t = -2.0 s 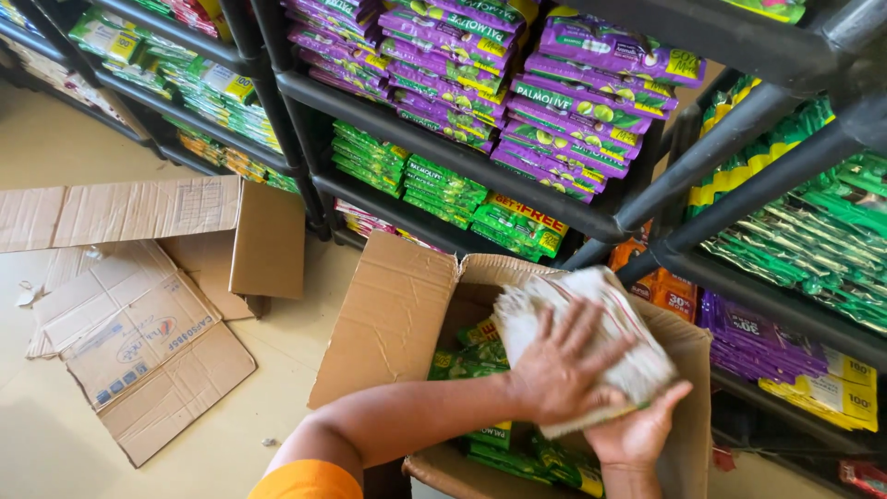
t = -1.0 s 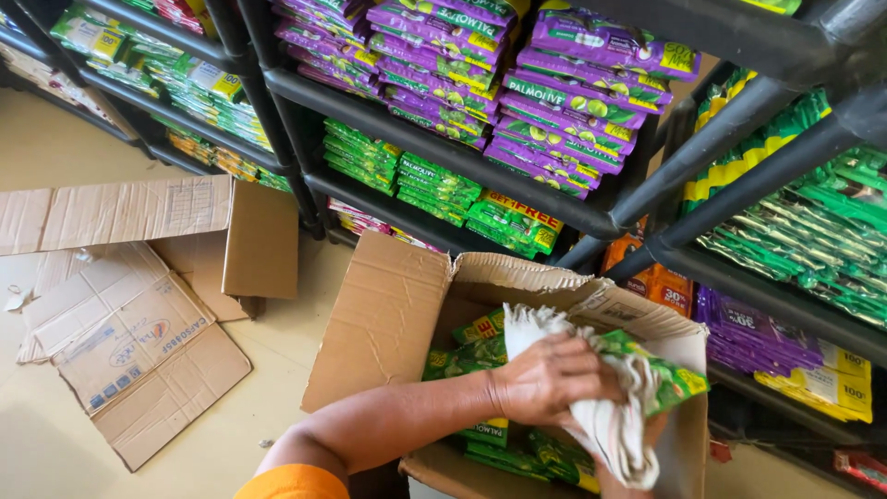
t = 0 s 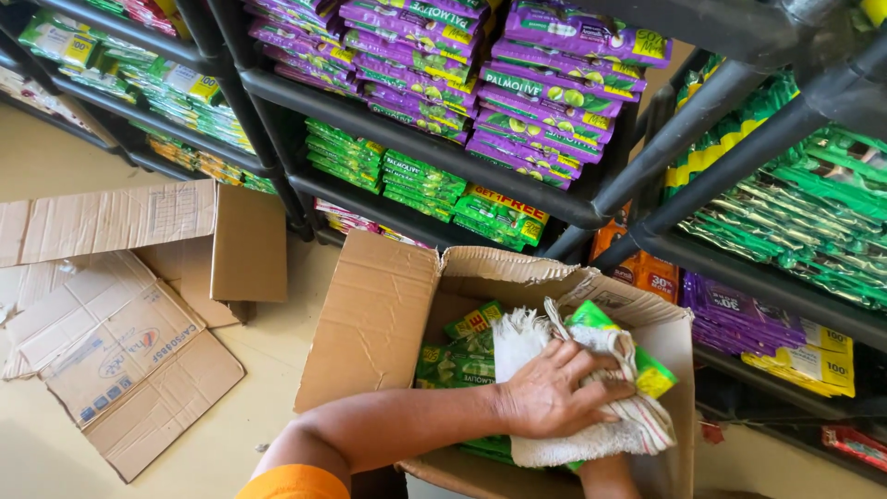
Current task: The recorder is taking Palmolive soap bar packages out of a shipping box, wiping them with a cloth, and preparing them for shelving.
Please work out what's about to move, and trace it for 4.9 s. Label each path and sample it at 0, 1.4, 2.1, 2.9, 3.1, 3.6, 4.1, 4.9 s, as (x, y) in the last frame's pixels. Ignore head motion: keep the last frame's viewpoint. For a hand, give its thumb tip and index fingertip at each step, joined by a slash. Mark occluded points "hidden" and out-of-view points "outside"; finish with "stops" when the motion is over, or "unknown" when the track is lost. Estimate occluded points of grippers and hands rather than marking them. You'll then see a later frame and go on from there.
white cleaning cloth: (579, 388) (549, 315) (528, 289) (516, 278) (526, 288) (530, 311) (520, 301) (473, 377)
green Palmolive promo pack: (613, 360) (581, 359) (566, 320) (552, 340) (539, 353) (559, 368) (569, 328) (572, 346)
left hand: (609, 419)/(629, 380) (597, 371)/(612, 308) (541, 260)/(516, 243) (527, 234)/(514, 235) (538, 279)/(523, 251) (579, 337)/(558, 306) (549, 258)/(540, 244) (544, 297)/(541, 303)
right hand: (623, 365)/(595, 338) (600, 368)/(576, 329) (600, 353)/(576, 324) (544, 383)/(558, 339) (537, 368)/(542, 344) (553, 376)/(553, 359) (559, 372)/(573, 332) (609, 359)/(596, 343)

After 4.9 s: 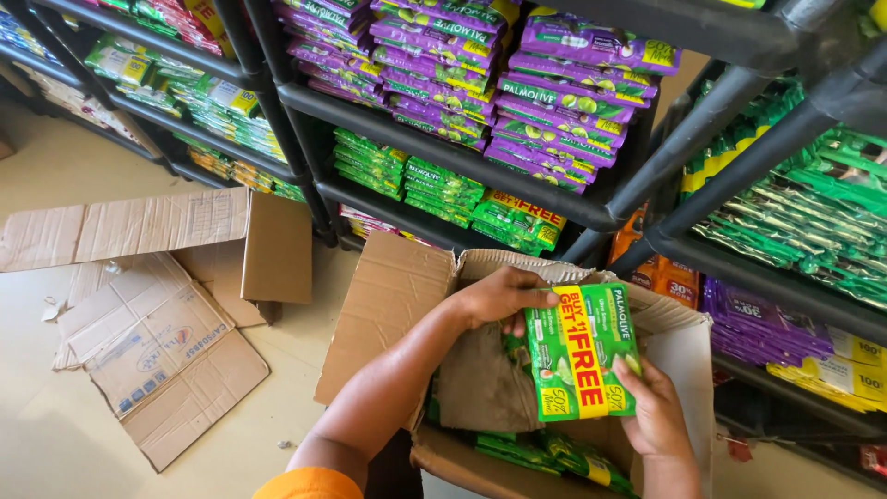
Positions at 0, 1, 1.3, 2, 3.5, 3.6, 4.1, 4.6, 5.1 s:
white cleaning cloth: (485, 381) (485, 381) (485, 381) (485, 381) (485, 381) (485, 381) (485, 381) (488, 380) (528, 344)
green Palmolive promo pack: (582, 351) (526, 220) (524, 222) (516, 223) (509, 222) stops
green Palmolive promo pack: (588, 463) (588, 463) (588, 463) (588, 463) (588, 463) (588, 463) (588, 463) (588, 463) (602, 436)
left hand: (555, 300)/(551, 307) (494, 197)/(497, 202) (496, 205)/(494, 210) (536, 249)/(558, 217) (575, 229)/(575, 218) (563, 228)/(575, 219) (546, 239)/(560, 221) (505, 385)/(524, 377) (541, 321)/(546, 303)
right hand: (619, 365)/(607, 349) (643, 357)/(621, 340) (643, 357)/(622, 339) (631, 357)/(612, 341) (628, 358)/(609, 343) (629, 357)/(610, 340) (660, 349)/(648, 331) (643, 349)/(640, 336) (562, 433)/(558, 420)

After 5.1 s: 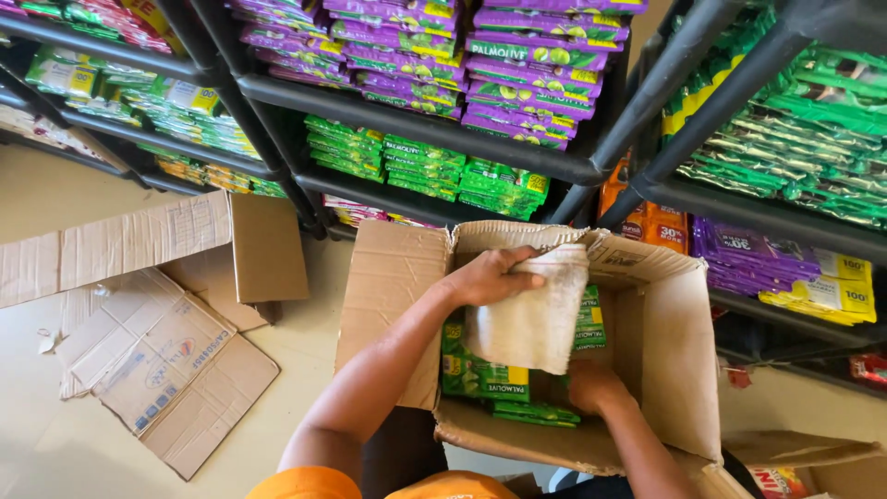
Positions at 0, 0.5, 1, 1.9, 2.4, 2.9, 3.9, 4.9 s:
white cleaning cloth: (531, 308) (551, 303) (532, 263) (534, 261) (539, 266) (583, 298) (609, 336) (609, 336)
green Palmolive promo pack: (607, 384) (623, 355) (569, 323) (567, 319) (568, 323) (585, 314) (624, 292) (623, 298)
left hand: (540, 283)/(544, 266) (543, 275)/(555, 262) (584, 272)/(574, 220) (579, 260)/(574, 216) (589, 281)/(554, 204) (589, 325)/(611, 277) (627, 374)/(651, 332) (622, 351)/(637, 315)
right hand: (573, 389)/(569, 377) (623, 344)/(630, 315) (630, 283)/(580, 268) (645, 297)/(577, 278) (646, 301)/(589, 284) (672, 304)/(626, 260) (696, 320)/(634, 268) (689, 321)/(633, 277)

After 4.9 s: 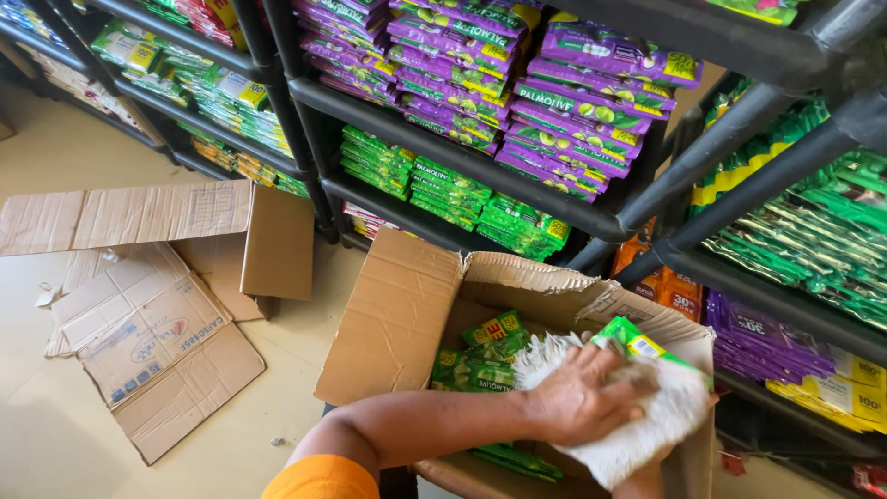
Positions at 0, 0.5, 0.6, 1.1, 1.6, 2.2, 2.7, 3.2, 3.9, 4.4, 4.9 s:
white cleaning cloth: (624, 402) (628, 384) (624, 364) (614, 327) (587, 320) (511, 390) (512, 373) stops
green Palmolive promo pack: (642, 363) (604, 411) (596, 396) (638, 361) (615, 367) (613, 366) (626, 363) (626, 328) (581, 308) (396, 187) (378, 153)
left hand: (636, 421)/(657, 386) (634, 441)/(629, 343) (621, 410)/(618, 343) (608, 365)/(627, 305) (600, 322)/(587, 280) (579, 351)/(575, 327) (578, 343)/(581, 323) (570, 321)/(573, 291) (538, 311)/(540, 301) (366, 187)/(371, 189) (372, 134)/(369, 136)
right hand: (709, 401)/(655, 343) (685, 383)/(634, 338) (670, 374)/(642, 350) (679, 375)/(656, 335) (674, 373)/(636, 338) (680, 374)/(642, 338) (701, 385)/(660, 335) (682, 384)/(653, 338) (606, 377)/(613, 338) (650, 357)/(627, 342) (654, 364)/(629, 350)

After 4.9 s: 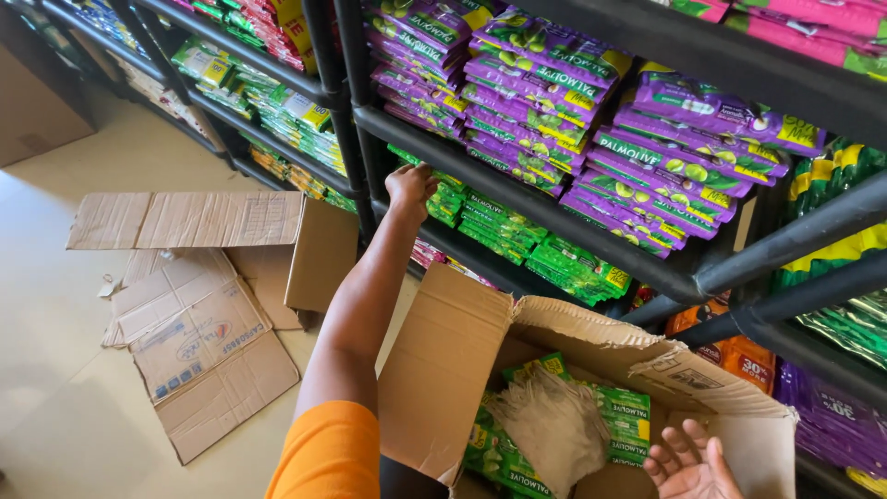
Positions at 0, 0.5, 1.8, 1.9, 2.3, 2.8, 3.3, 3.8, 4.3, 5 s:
white cleaning cloth: (552, 427) (552, 427) (552, 427) (552, 427) (576, 421) (597, 418) (632, 418) (725, 373) (658, 344) (700, 411)
green Palmolive promo pack: (432, 180) (436, 185) (455, 177) stops
green Palmolive promo pack: (621, 423) (621, 423) (621, 423) (621, 423) (621, 423) (628, 413) (645, 460) (748, 435) (689, 412) (712, 382)
left hand: (428, 162)/(425, 162) (434, 164)/(431, 167) (586, 353)/(582, 331) (609, 407)/(619, 378) (603, 460)/(617, 441) (594, 413)/(611, 415) (617, 409)/(631, 399) (676, 382)/(686, 367) (671, 350)/(662, 310) (710, 463)/(733, 405)
right hand: (718, 444)/(689, 424) (716, 451)/(686, 430) (729, 424)/(703, 409) (726, 417)/(704, 406) (699, 399)/(696, 394) (643, 419)/(655, 411) (638, 432)/(652, 418) (761, 430)/(750, 391) (770, 430)/(735, 383) (794, 445)/(732, 385)

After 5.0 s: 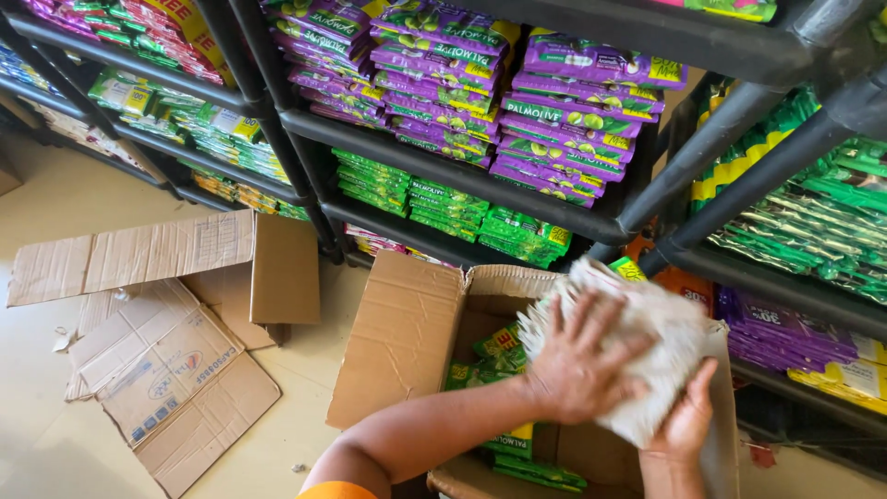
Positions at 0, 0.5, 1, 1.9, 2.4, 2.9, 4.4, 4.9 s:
white cleaning cloth: (624, 347) (650, 372) (576, 291) (618, 351) (620, 359) (621, 351) (585, 290) (580, 287)
green Palmolive promo pack: (638, 319) (635, 328) (637, 330) (597, 320) (599, 321) (593, 316) (635, 337) (609, 350)
left hand: (645, 393)/(654, 335) (627, 397)/(665, 370) (589, 296)/(589, 258) (635, 439)/(648, 346) (635, 407)/(645, 365) (634, 405)/(655, 358) (622, 337)/(614, 275) (617, 338)/(605, 259)
right hand: (713, 361)/(659, 319) (763, 375)/(705, 325) (709, 363)/(664, 312) (682, 359)/(644, 322) (696, 364)/(645, 326) (689, 368)/(640, 328) (727, 367)/(660, 310) (697, 367)/(632, 319)

